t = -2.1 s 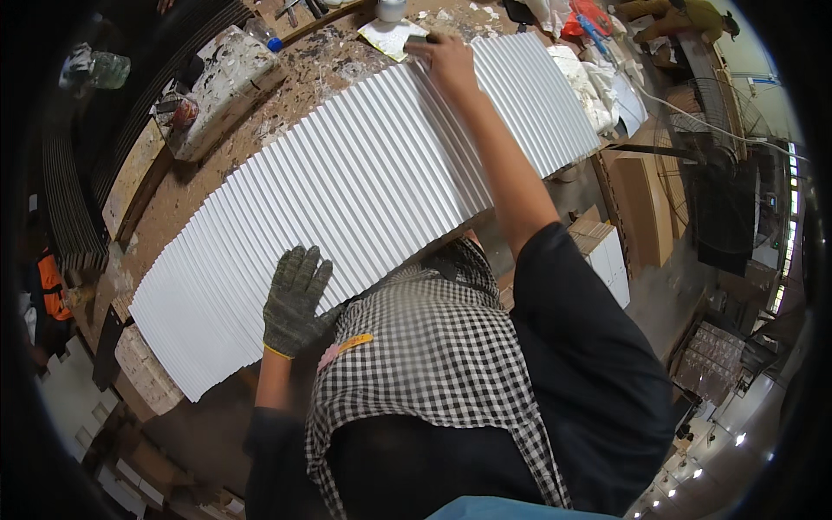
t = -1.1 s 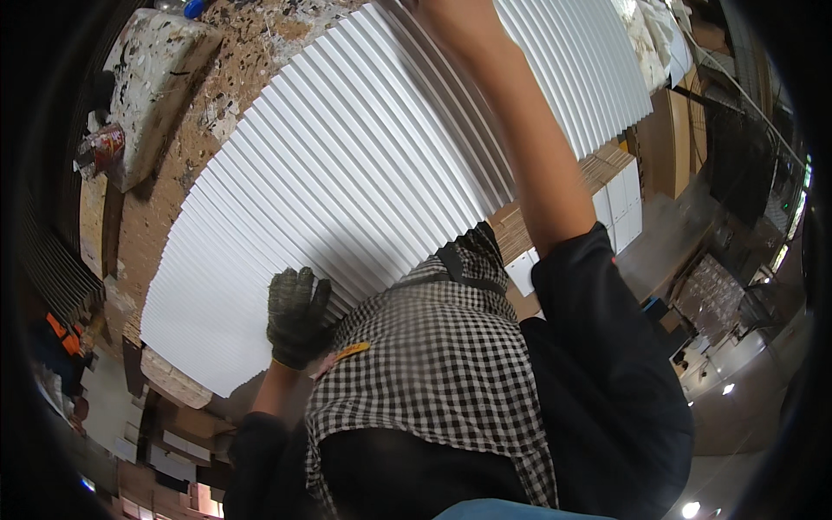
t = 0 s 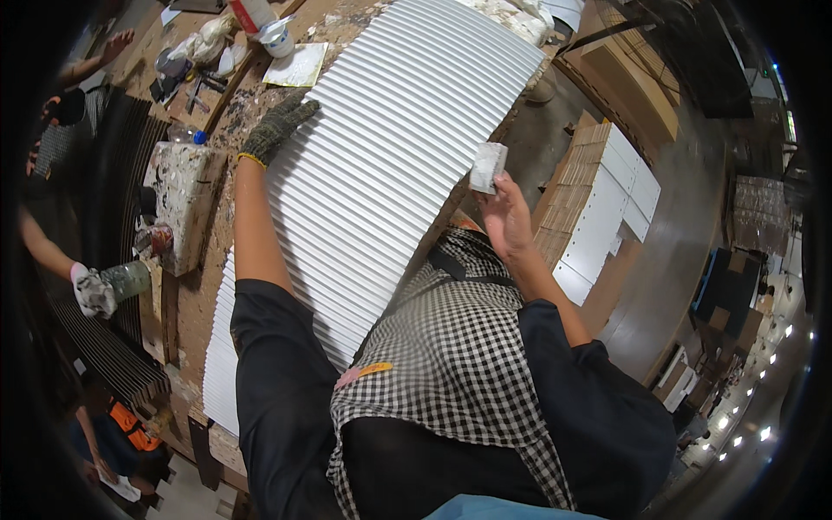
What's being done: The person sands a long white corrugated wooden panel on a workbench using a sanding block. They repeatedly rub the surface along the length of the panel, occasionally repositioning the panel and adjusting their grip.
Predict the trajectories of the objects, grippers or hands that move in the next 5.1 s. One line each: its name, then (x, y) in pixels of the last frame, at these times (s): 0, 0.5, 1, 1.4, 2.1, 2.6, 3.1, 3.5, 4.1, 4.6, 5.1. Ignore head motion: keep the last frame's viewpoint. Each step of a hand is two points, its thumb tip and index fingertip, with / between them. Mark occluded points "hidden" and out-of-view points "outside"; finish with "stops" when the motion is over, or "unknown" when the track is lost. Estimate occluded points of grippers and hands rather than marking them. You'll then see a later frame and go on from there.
dark sanding block: (487, 168) (504, 101) (484, 104) (492, 123) (410, 83) (500, 153) (367, 87) (494, 164) (410, 112) (480, 163) (501, 180)
left hand: (311, 108)/(305, 94) (309, 106)/(307, 95) (297, 106)/(297, 95) (296, 109)/(297, 97) (299, 106)/(297, 96) (304, 107)/(302, 96) (299, 116)/(297, 104) (305, 115)/(302, 100) (278, 124)/(281, 103) (361, 209)/(350, 187) (429, 245)/(406, 201)
right hand: (497, 176)/(481, 160) (510, 116)/(507, 90) (506, 115)/(476, 92) (509, 133)/(480, 111) (426, 92)/(398, 86) (517, 159)/(488, 149) (381, 92)/(352, 89) (509, 170)/(480, 162) (421, 123)/(397, 121) (501, 183)/(474, 167) (505, 192)/(481, 172)

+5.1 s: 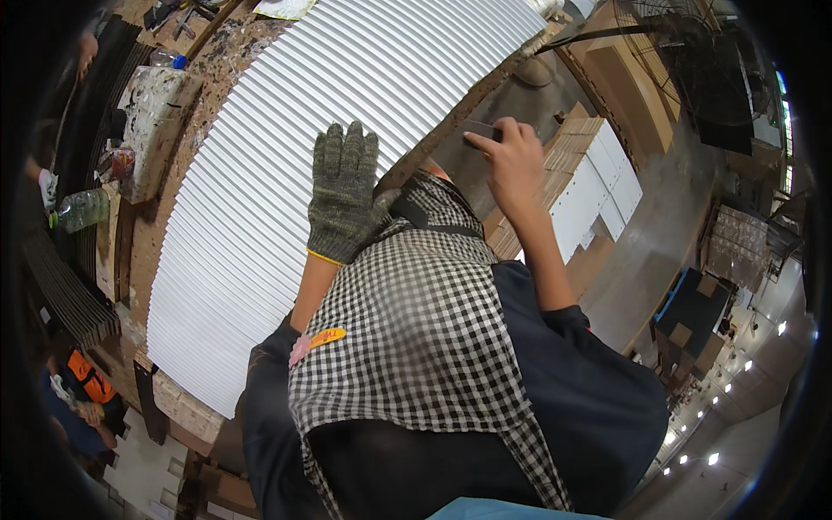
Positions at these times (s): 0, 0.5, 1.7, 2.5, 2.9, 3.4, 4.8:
dark sanding block: (481, 134) (465, 129) (514, 98) (368, 167) (360, 179) (384, 246) (327, 18)
right hand: (483, 148)/(461, 122) (478, 139)/(448, 122) (522, 119)/(506, 88) (380, 184)/(366, 152) (462, 164)/(453, 179) (408, 262)/(383, 236) (320, 37)/(315, 18)

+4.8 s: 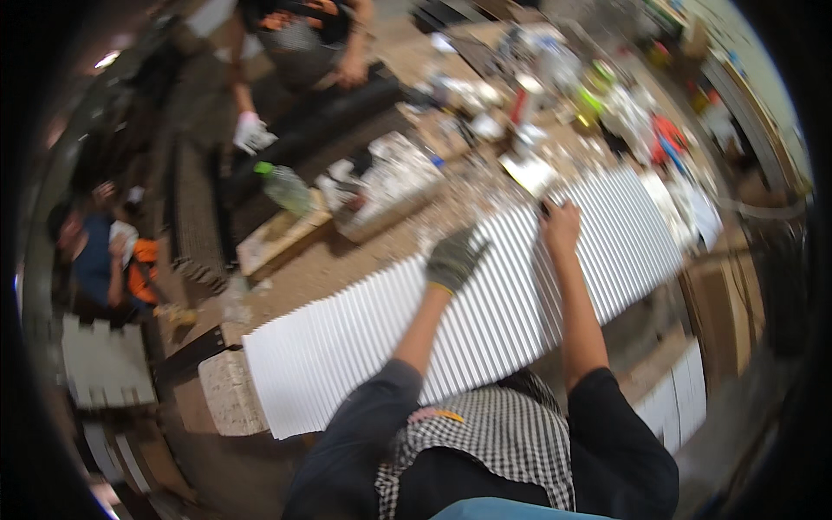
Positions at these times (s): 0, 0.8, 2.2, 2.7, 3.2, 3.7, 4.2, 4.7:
dark sanding block: (551, 204) (531, 173) (566, 161) (587, 323) (591, 307) (534, 175) (572, 231) (590, 242)
left hand: (488, 243)/(470, 226) (483, 244)/(469, 226) (486, 336)/(469, 268) (508, 336)/(496, 289) (441, 262)/(413, 240) (438, 262)/(413, 241) stops
right hand: (541, 217)/(543, 200) (537, 171)/(535, 165) (556, 152)/(555, 157) (604, 325)/(578, 304) (591, 320)/(591, 296) (536, 187)/(526, 176) (574, 242)/(563, 223) (594, 256)/(583, 238)

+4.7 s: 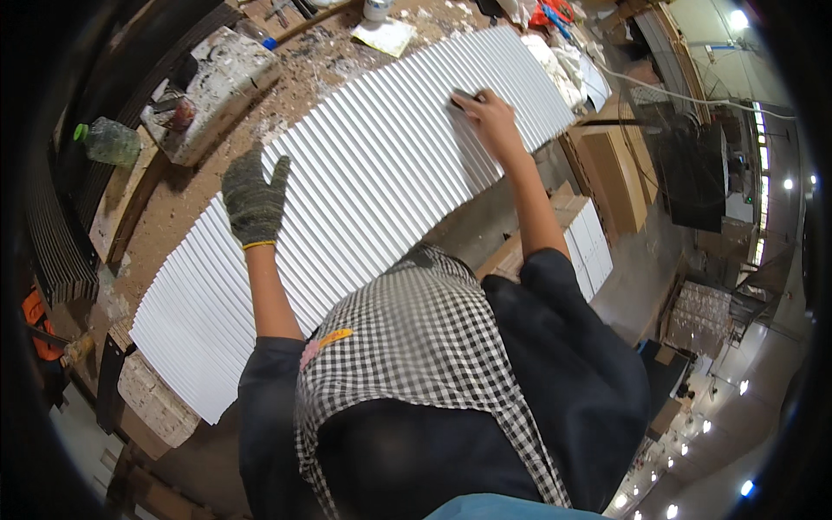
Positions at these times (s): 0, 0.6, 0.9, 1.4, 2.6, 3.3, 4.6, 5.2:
dark sanding block: (465, 100) (387, 75) (376, 64) (455, 179) (450, 150) (389, 69) (486, 202) (461, 208)
right hand: (471, 116)/(456, 97) (399, 86)/(377, 80) (380, 74)/(361, 66) (467, 185)/(443, 175) (464, 151)/(436, 145) (395, 76)/(375, 65) (493, 208)/(471, 192) (477, 221)/(456, 203)

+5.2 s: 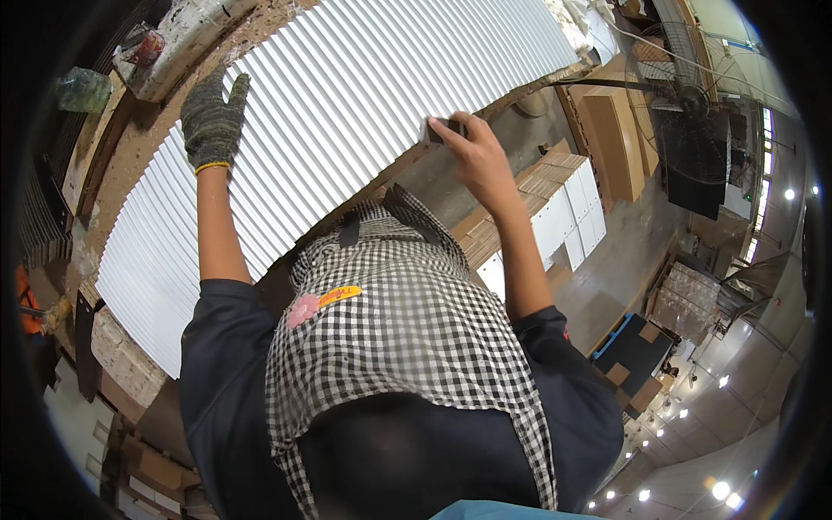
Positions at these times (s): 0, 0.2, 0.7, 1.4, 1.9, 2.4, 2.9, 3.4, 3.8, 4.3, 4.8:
dark sanding block: (442, 131) (461, 144) (447, 169) (381, 173) (388, 164) (406, 178) (431, 153) (426, 155) (431, 157) (434, 152) (433, 149)
left hand: (244, 78)/(215, 69) (244, 79)/(215, 70) (319, 12)/outside (335, 7)/outside (335, 11)/outside (326, 21)/(310, 9) (320, 21)/(307, 8) (325, 22)/(311, 10) (327, 22)/(312, 11) (327, 22)/(312, 10) (335, 19)/(315, 4)
right hand: (460, 148)/(435, 125) (475, 160)/(452, 134) (443, 185)/(446, 157) (379, 191)/(387, 159) (384, 179)/(387, 147) (409, 193)/(414, 163) (425, 164)/(441, 138) (418, 169)/(437, 142) (423, 169)/(436, 142) (435, 172)/(445, 138) (442, 169)/(445, 136)

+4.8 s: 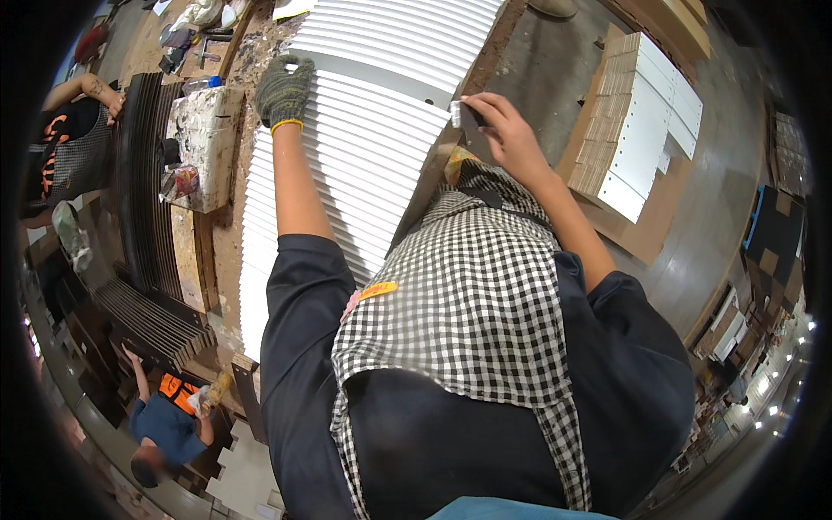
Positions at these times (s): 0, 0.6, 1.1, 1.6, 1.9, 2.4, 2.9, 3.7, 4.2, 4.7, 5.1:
dark sanding block: (467, 114) (460, 97) (469, 127) (447, 97) (462, 109) (397, 105) (289, 59) (272, 54) (445, 138) (265, 78) (469, 149)
long white ribbed panel of slats: (361, 149) (347, 162) (355, 156) (363, 137) (360, 134) (354, 157) stops
left hand: (312, 58)/(289, 58) (260, 139)/(245, 141) (302, 99)/(275, 80) (312, 59)/(295, 31) (312, 50)/(295, 37) (264, 135)/(256, 133) (265, 140)/(263, 141) (269, 140)/(265, 137) unknown
right hand: (488, 128)/(468, 98) (484, 95)/(441, 96) (479, 124)/(463, 117) (452, 97)/(442, 84) (470, 110)/(460, 98) (420, 106)/(381, 112) (301, 58)/(277, 64) (284, 48)/(257, 62) (464, 121)/(423, 141) (278, 73)/(254, 85) (492, 142)/(459, 152)

